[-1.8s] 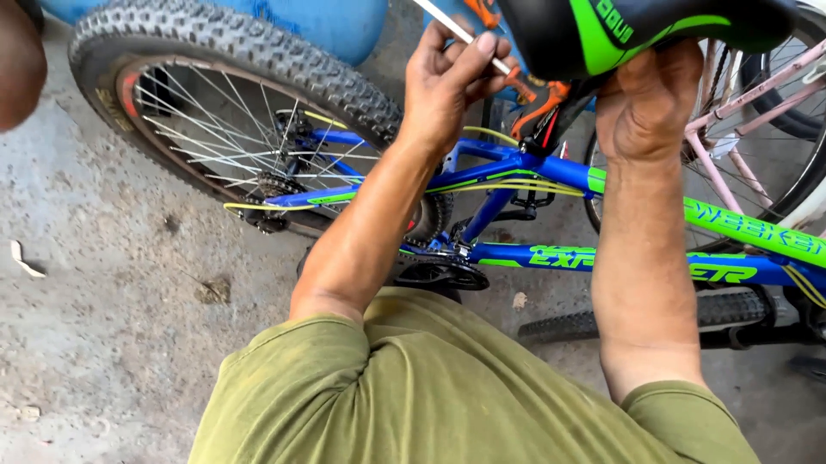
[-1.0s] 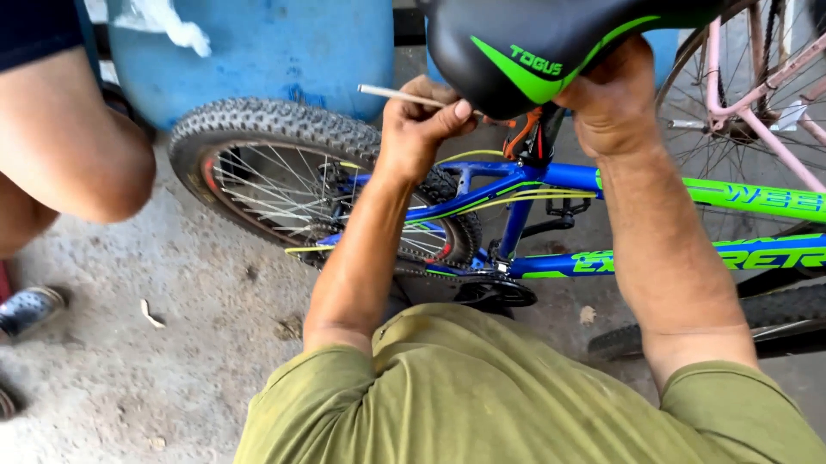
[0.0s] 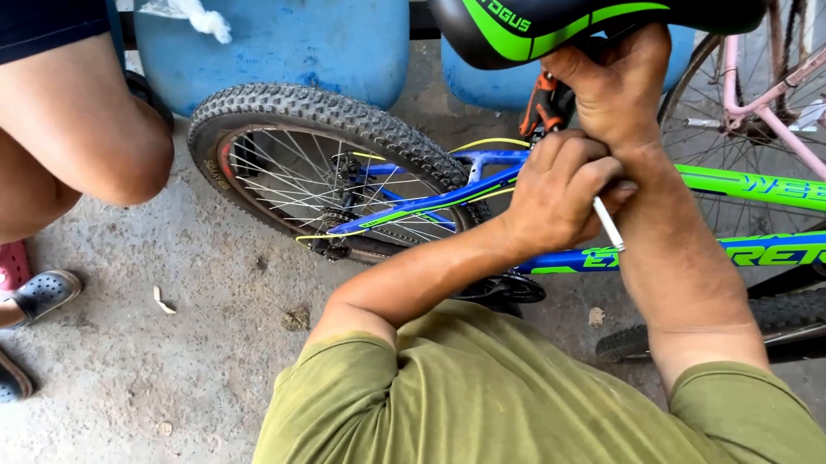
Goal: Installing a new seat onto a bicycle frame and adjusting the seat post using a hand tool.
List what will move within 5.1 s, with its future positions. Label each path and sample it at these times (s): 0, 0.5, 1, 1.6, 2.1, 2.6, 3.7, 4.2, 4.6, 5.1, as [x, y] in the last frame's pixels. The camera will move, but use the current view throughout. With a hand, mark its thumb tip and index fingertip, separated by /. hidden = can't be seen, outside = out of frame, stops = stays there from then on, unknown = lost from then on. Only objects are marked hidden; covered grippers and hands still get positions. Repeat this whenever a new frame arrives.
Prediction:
orange T-handle hex key: [578, 174] [573, 177] [441, 238] [429, 269] [441, 215] [449, 124] [346, 78] [350, 154] [320, 217] [292, 245]
black and green bicycle saddle: [574, 23] [571, 9] outside outside outside outside outside [519, 83] [505, 221] [489, 346]
left hand: [629, 186]/[614, 164] [615, 193]/[609, 179] [462, 239]/[467, 238] [444, 243]/[439, 250] [477, 258]/[466, 245] [471, 133]/[455, 114] [369, 73]/[346, 78] [374, 157]/[347, 161] [343, 222]/[323, 220] [314, 249]/[310, 244]
right hand: [535, 45]/[580, 21] [537, 51]/[579, 22] [546, 58]/[545, 57] [534, 13]/[542, 32] [587, 8]/outside [586, 8]/outside [516, 31]/[516, 54] [504, 168]/[520, 197] [470, 276]/[490, 296] [449, 378]/[478, 367]

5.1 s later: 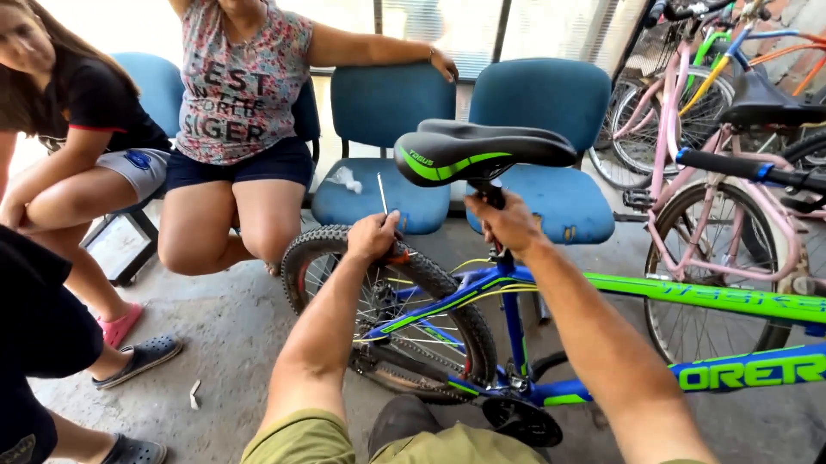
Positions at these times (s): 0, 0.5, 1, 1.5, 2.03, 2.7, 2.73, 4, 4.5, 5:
orange T-handle hex key: [387, 219] [374, 218] [478, 249] [482, 239] [474, 252] [471, 255] [471, 255] [472, 265] [470, 254] [467, 260]
black and green bicycle saddle: [478, 151] [492, 155] [497, 154] [492, 151] [501, 149] [494, 150] [494, 150] [491, 155] stops
left hand: [401, 213]/[392, 234] [380, 208]/[395, 235] [480, 281]/[477, 270] [484, 262]/[482, 251] [474, 280]/[472, 256] [464, 283]/[452, 274] [463, 283]/[453, 274] [466, 293]/[478, 285] [455, 273]/[452, 267] [436, 256]/[455, 293]
right hand: [464, 202]/[479, 213] [498, 172]/[492, 176] [498, 178]/[498, 182] [500, 173]/[491, 181] [482, 199]/[495, 193] [500, 169]/[495, 171] [499, 168]/[495, 171] [497, 168]/[498, 166] [502, 169]/[504, 169] [490, 174]/[502, 163]

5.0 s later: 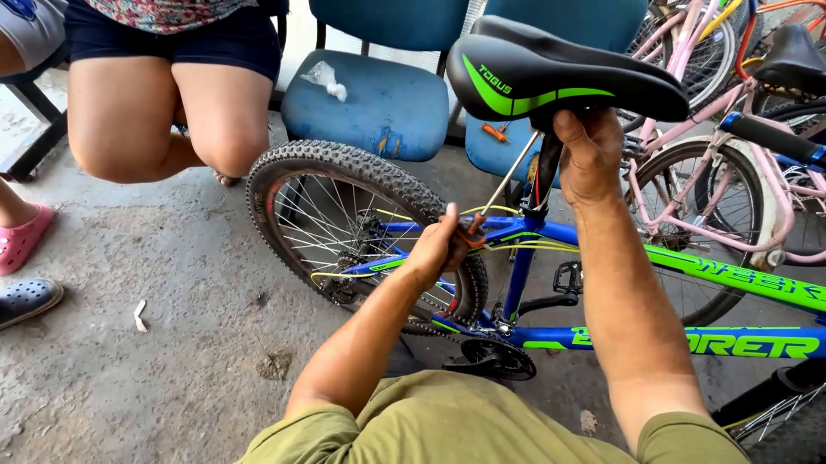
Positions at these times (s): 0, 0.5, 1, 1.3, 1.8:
left hand: [455, 193]/[470, 238] [461, 203]/[447, 194] [447, 196]/[465, 202] [452, 210]/[467, 208] [468, 220]/[473, 207]

